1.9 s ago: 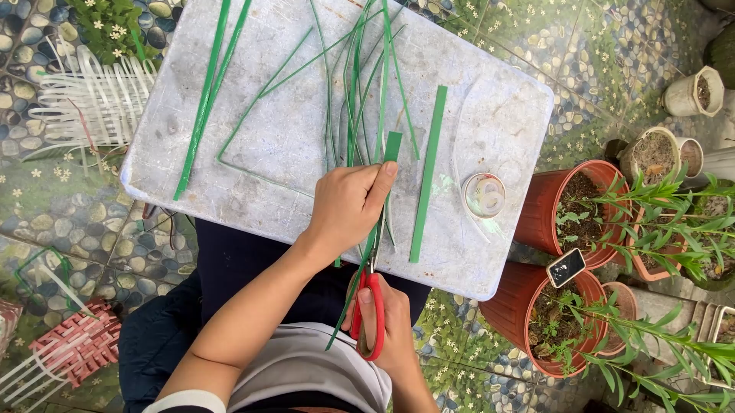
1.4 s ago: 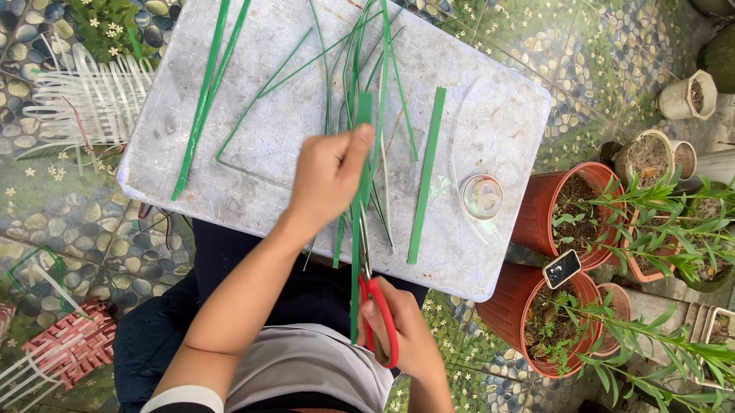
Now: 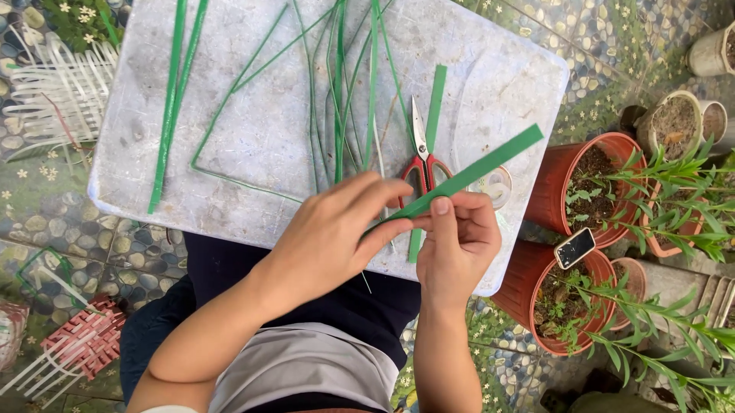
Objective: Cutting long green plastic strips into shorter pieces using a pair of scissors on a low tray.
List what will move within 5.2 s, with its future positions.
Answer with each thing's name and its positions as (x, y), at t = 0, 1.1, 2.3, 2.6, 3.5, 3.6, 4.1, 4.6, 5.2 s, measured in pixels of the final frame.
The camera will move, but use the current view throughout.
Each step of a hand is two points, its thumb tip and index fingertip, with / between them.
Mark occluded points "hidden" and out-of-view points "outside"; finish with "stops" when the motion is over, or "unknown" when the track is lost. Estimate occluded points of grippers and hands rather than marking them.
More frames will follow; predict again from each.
red-handled scissors: (423, 161) (423, 161) (423, 161) (423, 161) (423, 161) (423, 161) (426, 159) (455, 186) (410, 241)
long green plastic strip: (419, 206) (403, 210) (429, 224) (426, 221) (429, 101) (419, 109) (385, 84) (384, 84) (420, 98)
left hand: (410, 227)/(408, 198) (398, 199)/(407, 207) (419, 225)/(398, 223) (428, 230)/(402, 219) (369, 172)/(333, 134) (384, 190)/(383, 167) (375, 167)/(380, 154) (370, 165)/(377, 162) (392, 176)/(400, 172)
right hand: (444, 200)/(448, 203) (443, 191)/(421, 216) (454, 227)/(434, 235) (452, 228)/(433, 239) (440, 231)/(436, 231) (421, 227)/(418, 230) (429, 189)/(447, 184) (433, 220)/(440, 211) (405, 321)/(383, 242)

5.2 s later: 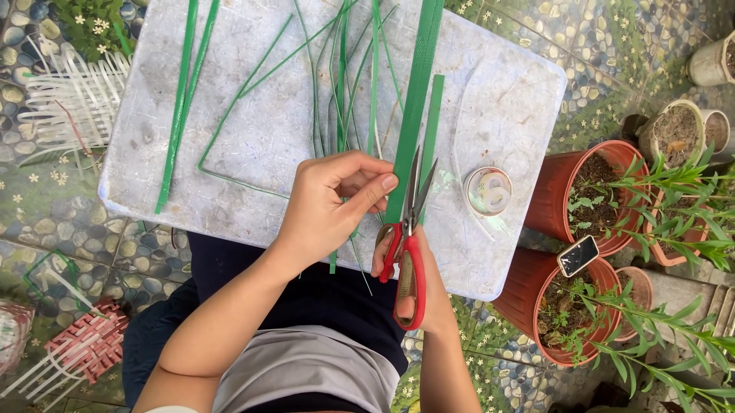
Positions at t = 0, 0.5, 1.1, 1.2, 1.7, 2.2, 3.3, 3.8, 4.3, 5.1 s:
red-handled scissors: (407, 241) (388, 256) (387, 259) (387, 259) (381, 264) (378, 261) (377, 266) (375, 265) (380, 268) (377, 272)
left hand: (390, 178)/(397, 174) (391, 170)/(388, 171) (396, 175)/(393, 173) (396, 175)/(393, 176) (394, 175)/(393, 173) (394, 175)/(390, 175) (389, 191)/(372, 206) (386, 201)/(366, 219) (390, 218)/(371, 233) (389, 218)/(367, 240)
right hand: (402, 320)/(381, 244) (386, 323)/(375, 272) (381, 310)/(379, 276) (377, 291)/(380, 279) (369, 283)/(371, 287) (366, 275)/(372, 283) (367, 282)/(374, 289) (365, 280)/(371, 290) (368, 280)/(370, 289) (370, 277)/(362, 290)

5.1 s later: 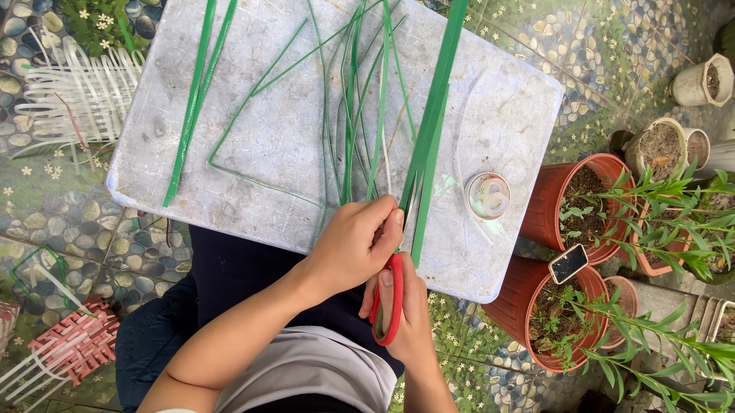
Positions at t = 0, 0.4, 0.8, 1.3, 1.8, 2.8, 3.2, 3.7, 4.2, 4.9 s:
red-handled scissors: (394, 262) (388, 273) (377, 294) (378, 296) (378, 295) (371, 297) (367, 295) (364, 294) (363, 290) (362, 304)
long green plastic strip: (434, 115) (422, 120) (383, 126) (385, 129) (386, 130) (396, 142) (396, 140) (385, 141) (384, 143) (377, 145)
left hand: (401, 214)/(379, 234) (384, 185)/(376, 213) (386, 147)/(360, 183) (386, 157)/(361, 188) (387, 154)/(362, 186) (394, 165)/(364, 182) (391, 164)/(366, 194) (386, 154)/(357, 190) (380, 164)/(360, 201) (386, 162)/(352, 199)
right hand: (381, 270)/(372, 284) (381, 282)/(378, 299) (369, 306)/(371, 324) (370, 306)/(367, 330) (368, 302)/(370, 328) (367, 314)/(351, 334) (368, 326)/(349, 323) (372, 320)/(343, 327) (358, 312)/(349, 323) (354, 323)/(340, 340)

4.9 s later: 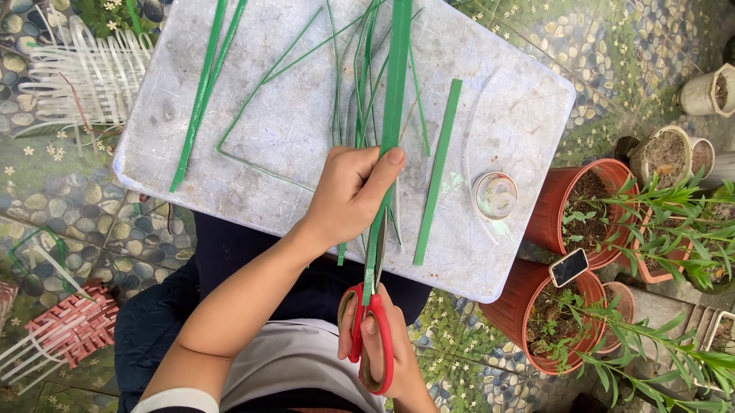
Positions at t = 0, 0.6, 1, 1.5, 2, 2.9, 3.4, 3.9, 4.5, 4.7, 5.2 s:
red-handled scissors: (369, 298) (369, 303) (371, 298) (376, 297) (378, 294) (377, 292) (375, 294) (387, 308) (456, 188) (459, 180) (459, 180)
long green plastic strip: (390, 138) (391, 138) (390, 141) (390, 142) (393, 138) (393, 144) (400, 142) (377, 128) (364, 116) (407, 133) (403, 142)
left hand: (399, 155)/(362, 191) (392, 156)/(366, 198) (393, 162)/(366, 203) (393, 161)/(359, 197) (404, 156)/(364, 194) (402, 163)/(365, 199) (411, 154)/(371, 193) (387, 136)/(363, 181) (379, 139)/(380, 158) (418, 166)/(394, 178) (414, 170)/(396, 191)
right hand: (361, 317)/(345, 333) (362, 313)/(353, 333) (365, 307)/(353, 323) (368, 307)/(358, 326) (373, 306)/(359, 319) (371, 302)/(355, 313) (365, 305)/(355, 321) (386, 334)/(372, 329) (445, 204)/(464, 205) (471, 197)/(473, 191) (433, 206)/(427, 209)

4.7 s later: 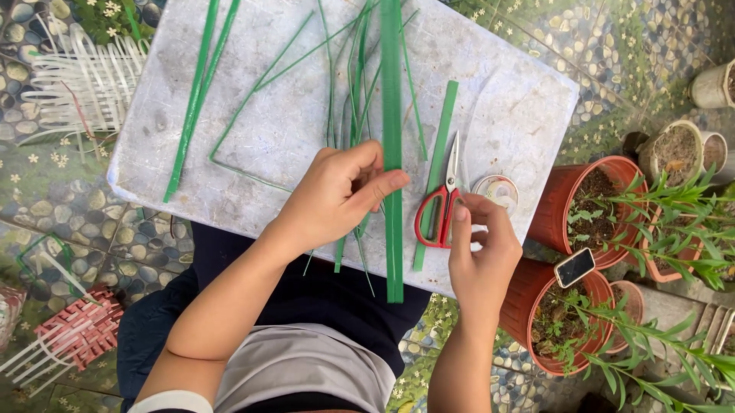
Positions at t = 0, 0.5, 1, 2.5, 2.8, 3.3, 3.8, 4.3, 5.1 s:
long green plastic strip: (393, 143) (389, 152) (441, 167) (464, 186) (468, 195) (426, 171) (295, 259) (392, 136) (436, 197)
long green plastic strip: hidden (436, 157) (455, 165) (515, 157) (526, 160) (607, 208) (474, 173) (394, 134) (394, 134)
left hand: (405, 177)/(381, 189) (401, 181)/(384, 202) (416, 218)/(409, 227) (421, 235)/(401, 253) (426, 237)/(406, 257) (387, 233)/(356, 250) (370, 202)/(380, 207) (358, 188)/(365, 200) (409, 226)/(399, 247)
right hand: (463, 206)/(466, 199) (424, 215)/(418, 218) (435, 224)/(429, 224) (469, 228)/(462, 225) (480, 224)/(473, 222) (577, 231)/(568, 232) (462, 213)/(453, 213) (461, 203)/(462, 201) (419, 224)/(419, 233)

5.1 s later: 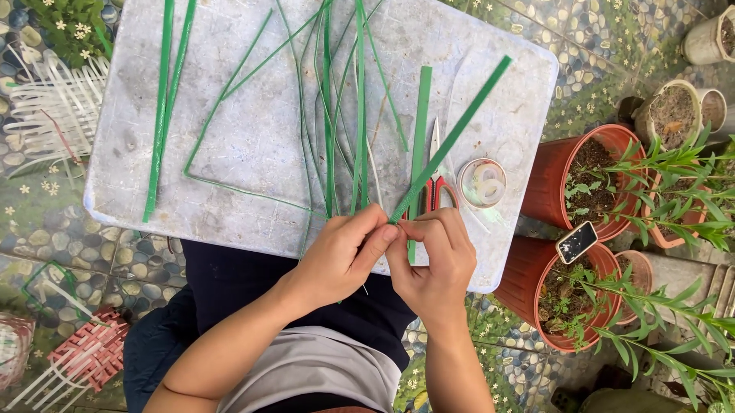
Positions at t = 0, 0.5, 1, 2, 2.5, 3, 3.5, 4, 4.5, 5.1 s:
red-handled scissors: (435, 184) (435, 184) (435, 184) (414, 276) (415, 269) (415, 269) (406, 268) (402, 278) stops
long green plastic strip: (413, 192) (415, 202) (375, 161) (421, 187) (416, 205) stops
left hand: (389, 224)/(381, 246) (394, 224)/(386, 257) (368, 202)/(374, 221) (414, 219)/(390, 238) (406, 233)/(384, 251) (402, 236)/(387, 253) (398, 240)/(383, 257) (394, 241)/(372, 261) (407, 237)/(378, 269) (399, 245)/(382, 277)
right hand: (398, 220)/(399, 230) (412, 225)/(408, 237) (467, 206)/(466, 211) (416, 328)/(386, 295) (414, 312)/(373, 293) (419, 312)/(374, 299) (399, 287)/(363, 275) (391, 294)/(363, 304) (398, 294)/(366, 319) (399, 303)/(371, 327)

